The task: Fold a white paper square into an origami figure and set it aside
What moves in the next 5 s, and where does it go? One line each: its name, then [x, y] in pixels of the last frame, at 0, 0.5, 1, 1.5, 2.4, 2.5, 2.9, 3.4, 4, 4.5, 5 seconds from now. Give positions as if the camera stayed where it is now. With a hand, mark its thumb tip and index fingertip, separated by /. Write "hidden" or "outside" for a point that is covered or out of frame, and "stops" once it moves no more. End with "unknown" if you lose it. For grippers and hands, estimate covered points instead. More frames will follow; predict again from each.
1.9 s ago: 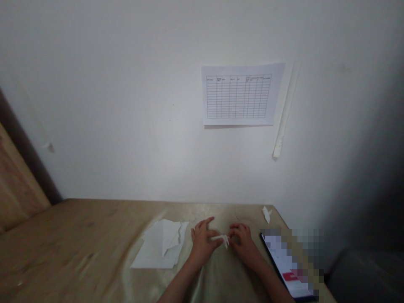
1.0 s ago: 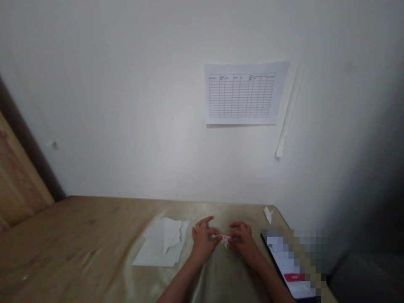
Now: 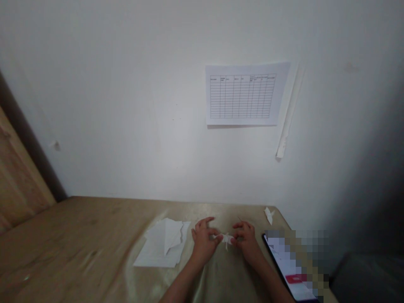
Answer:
small white origami figure: [227, 239] [226, 238] [227, 241] [226, 238] [240, 222] [241, 222] [242, 223] [243, 222] [256, 217] [259, 216] [258, 214]
left hand: [222, 238]/[220, 238] [221, 236]/[220, 237] [221, 240]/[221, 240] [220, 236]/[218, 236] [214, 234]/[216, 230] [215, 234]/[216, 231] [216, 236]/[217, 233] [216, 236]/[217, 233] [216, 236]/[217, 234] [216, 236]/[217, 235] [216, 239]/[218, 230]
right hand: [231, 240]/[232, 242] [232, 239]/[232, 241] [233, 242]/[233, 244] [233, 237]/[234, 241] [249, 224]/[249, 226] [252, 224]/[251, 227] [253, 228]/[249, 225] [249, 228]/[247, 227] [261, 221]/[261, 223] [265, 223]/[262, 225] [263, 222]/[261, 217]

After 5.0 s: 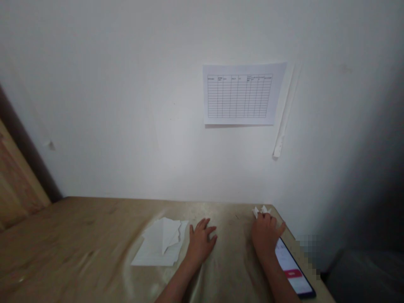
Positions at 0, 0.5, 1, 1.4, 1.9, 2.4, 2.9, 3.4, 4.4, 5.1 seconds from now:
white paper square: hidden hidden hidden hidden [182, 226] [180, 223] [208, 229] [216, 240] [222, 241] [221, 242]
stack of white paper sheets: [161, 242] [161, 242] [161, 242] [161, 242] [154, 244] stops
left hand: [214, 238]/[216, 229] [215, 239]/[217, 228] [208, 233]/[209, 226] [180, 226]/[176, 225] [175, 224]/[174, 227] [175, 222]/[177, 224] [217, 245]/[218, 240] [219, 245]/[225, 232] [222, 244]/[223, 231] [215, 243]/[218, 227]
right hand: [260, 220]/[258, 215] [233, 234]/[230, 224] [234, 234]/[231, 225] [234, 234]/[231, 225] [234, 234]/[231, 225] [235, 235]/[231, 225] [235, 234]/[231, 225] [235, 232]/[232, 223] [231, 236]/[224, 232] [229, 240]/[229, 225]

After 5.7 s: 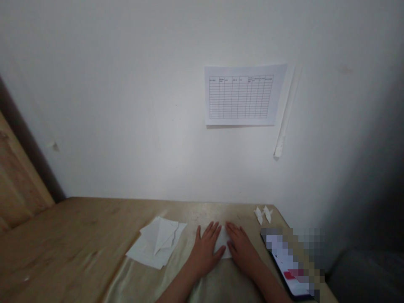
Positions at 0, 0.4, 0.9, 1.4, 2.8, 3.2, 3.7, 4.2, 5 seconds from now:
left hand: [223, 249]/[222, 228] [223, 249]/[222, 230] [219, 251]/[215, 228] [217, 245]/[222, 232] [215, 253]/[219, 232] [215, 254]/[219, 238] [217, 260]/[218, 242] [217, 243]/[217, 243] [213, 241]/[216, 224]
right hand: [231, 243]/[225, 228] [228, 244]/[225, 228] [232, 241]/[230, 226] [235, 240]/[229, 227] [238, 238]/[231, 233] [229, 258]/[227, 238] [230, 254]/[228, 239] [231, 241]/[229, 241] [235, 237]/[231, 234]

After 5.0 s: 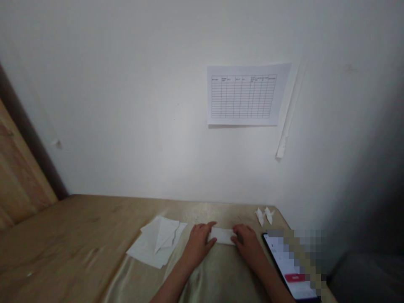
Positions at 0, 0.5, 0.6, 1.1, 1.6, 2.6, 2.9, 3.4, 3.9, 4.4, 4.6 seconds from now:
left hand: [214, 242]/[216, 224] [215, 242]/[220, 235] [215, 242]/[219, 236] [216, 245]/[220, 237] [216, 244]/[219, 234] [216, 237]/[219, 234] [218, 235]/[219, 235] [220, 237]/[218, 234] [214, 241]/[217, 233] stops
right hand: [235, 238]/[232, 235] [235, 239]/[232, 235] [235, 239]/[231, 234] [234, 243]/[232, 237] [234, 238]/[231, 239] [233, 233]/[231, 238] [232, 237]/[231, 235] [226, 241]/[226, 230] [232, 242]/[230, 229] [242, 243]/[231, 224] [244, 243]/[231, 229]

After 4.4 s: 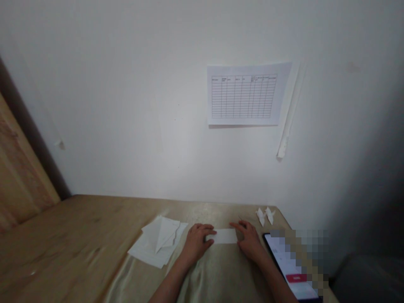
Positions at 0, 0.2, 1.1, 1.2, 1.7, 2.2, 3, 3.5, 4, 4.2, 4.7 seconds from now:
left hand: [211, 243]/[216, 233] [212, 242]/[216, 234] [222, 242]/[217, 233] [222, 242]/[217, 233] [219, 243]/[216, 233] [214, 245]/[215, 233] [214, 244]/[214, 234] [222, 242]/[216, 233] [218, 242]/[215, 233] [215, 243]/[215, 233] [209, 245]/[215, 234]
right hand: [243, 243]/[232, 224] [244, 243]/[232, 229] [228, 242]/[231, 230] [229, 242]/[231, 229] [233, 242]/[231, 229] [237, 242]/[231, 229] [238, 238]/[232, 229] [228, 242]/[231, 228] [233, 243]/[232, 229] [236, 242]/[232, 229] [243, 243]/[233, 230]

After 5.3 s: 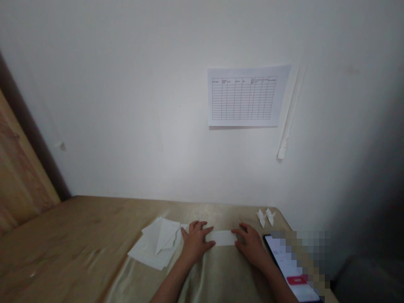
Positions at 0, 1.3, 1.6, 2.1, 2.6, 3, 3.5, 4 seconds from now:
left hand: [213, 243]/[214, 229] [213, 243]/[216, 231] [213, 240]/[218, 228] [215, 238]/[215, 235] [213, 231]/[214, 242] [216, 251]/[218, 236] stops
right hand: [239, 243]/[234, 231] [239, 236]/[235, 235] [240, 236]/[237, 237] [235, 232]/[234, 237] [237, 228]/[235, 231] [236, 239]/[233, 238] [236, 246]/[230, 235] [229, 251]/[227, 237]

